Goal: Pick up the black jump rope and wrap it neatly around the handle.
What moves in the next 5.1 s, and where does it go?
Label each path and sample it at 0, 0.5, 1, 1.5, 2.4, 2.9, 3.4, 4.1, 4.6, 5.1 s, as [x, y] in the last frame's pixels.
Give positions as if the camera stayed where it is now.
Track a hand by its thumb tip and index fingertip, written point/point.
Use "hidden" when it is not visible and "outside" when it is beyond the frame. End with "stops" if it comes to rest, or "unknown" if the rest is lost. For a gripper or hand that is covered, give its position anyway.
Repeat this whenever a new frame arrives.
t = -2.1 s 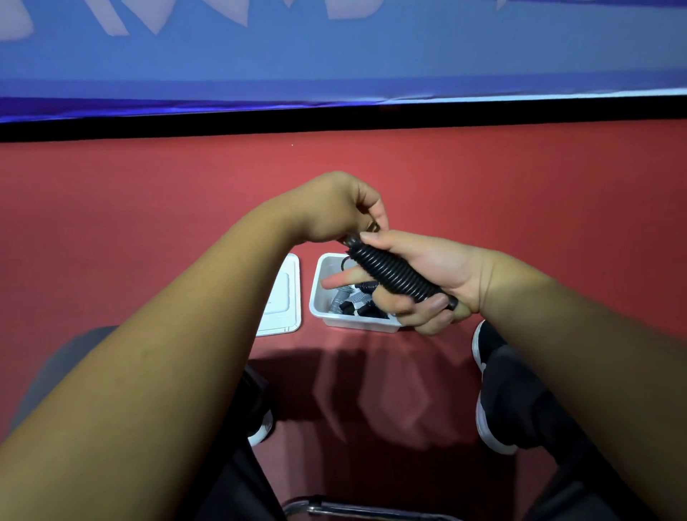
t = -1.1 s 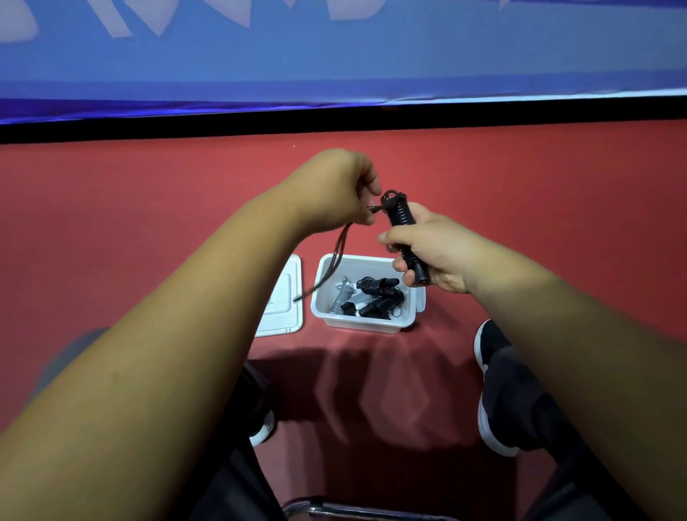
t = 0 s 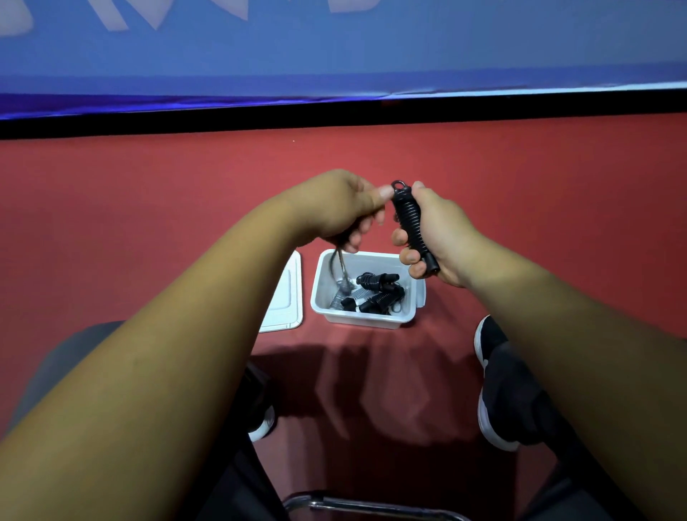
black jump rope: [414, 229] [399, 232] [418, 211] [416, 213] [395, 269] [401, 256] [403, 239] [401, 234] [394, 234] [399, 230]
left hand: [392, 190]/[379, 221] [359, 235]/[365, 235] [374, 195]/[374, 214] [361, 246]/[366, 244] [361, 234]/[376, 221] [352, 216]/[375, 203] [373, 220]/[362, 215] [363, 204]/[361, 207] [360, 201]/[368, 194] [353, 203]/[371, 195]
right hand: [413, 187]/[394, 218] [390, 189]/[383, 226] [406, 156]/[396, 208] [399, 168]/[399, 206] [361, 235]/[331, 273] [365, 221]/[374, 255] [389, 188]/[376, 234] [386, 192]/[379, 217] [389, 196]/[380, 218] [391, 192]/[377, 206]

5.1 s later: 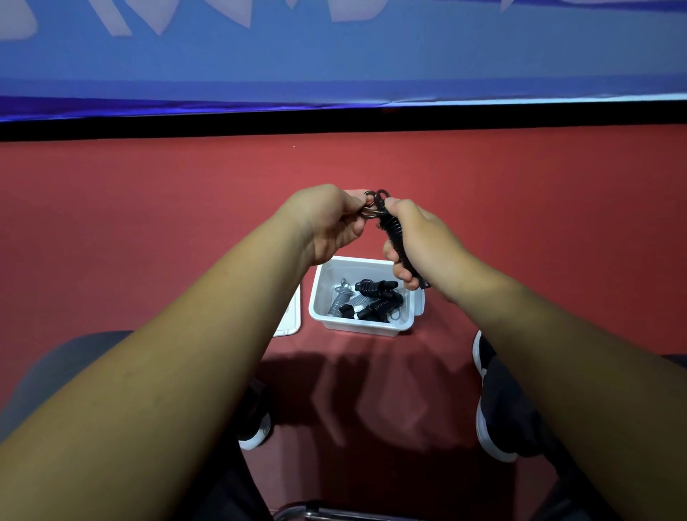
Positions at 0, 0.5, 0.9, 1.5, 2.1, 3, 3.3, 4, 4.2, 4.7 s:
black jump rope: [398, 240] [395, 240] [393, 241] [405, 243] [410, 243] [406, 240] [409, 249] [417, 271] [418, 260] [397, 258]
left hand: [352, 212]/[371, 204] [352, 205]/[366, 199] [345, 211]/[364, 206] [362, 213]/[366, 207] [377, 211]/[380, 204] [377, 200]/[381, 180] [378, 217]/[388, 209] [360, 242]/[370, 244] [368, 224]/[372, 229] [339, 193]/[344, 194]
right hand: [391, 201]/[377, 215] [389, 201]/[377, 220] [386, 199]/[374, 219] [392, 202]/[377, 234] [397, 195]/[380, 232] [404, 194]/[387, 219] [399, 206]/[379, 242] [385, 241]/[370, 286] [383, 232]/[374, 267] [366, 220]/[350, 259]

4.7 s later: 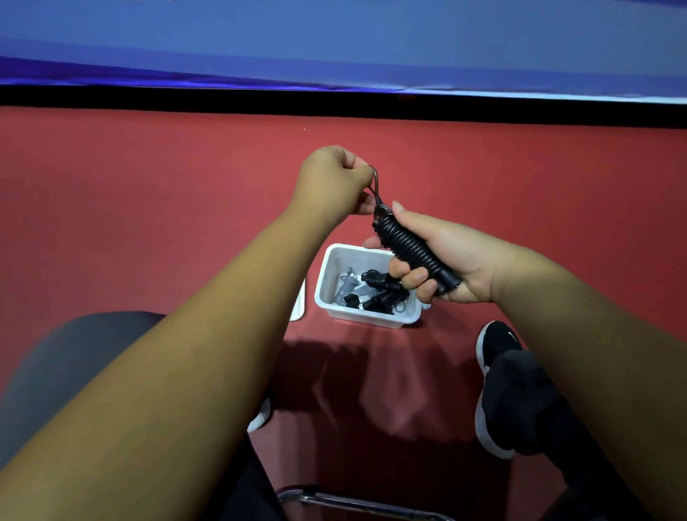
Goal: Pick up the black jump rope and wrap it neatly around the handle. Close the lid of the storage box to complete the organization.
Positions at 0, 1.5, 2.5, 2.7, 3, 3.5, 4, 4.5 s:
black jump rope: [414, 250] [344, 289] [344, 289] [344, 289] [344, 289] hidden hidden hidden
white plastic box lid: [297, 304] [273, 275] [269, 294] [278, 275] [288, 250] [329, 240] [376, 271] [374, 272]
left hand: [360, 179]/[366, 180] [283, 327]/[287, 324] [260, 259]/[261, 243] [264, 241]/[261, 226] [267, 218]/[269, 205] [282, 220]/[280, 212] [327, 273]/[331, 263] [327, 276]/[328, 270]
right hand: [390, 208]/[368, 248] [320, 315]/[317, 322] [331, 304]/[332, 317] [353, 286]/[362, 302] [369, 282]/[369, 295] [387, 247]/[377, 267] [431, 276]/[428, 291] [418, 279]/[431, 271]

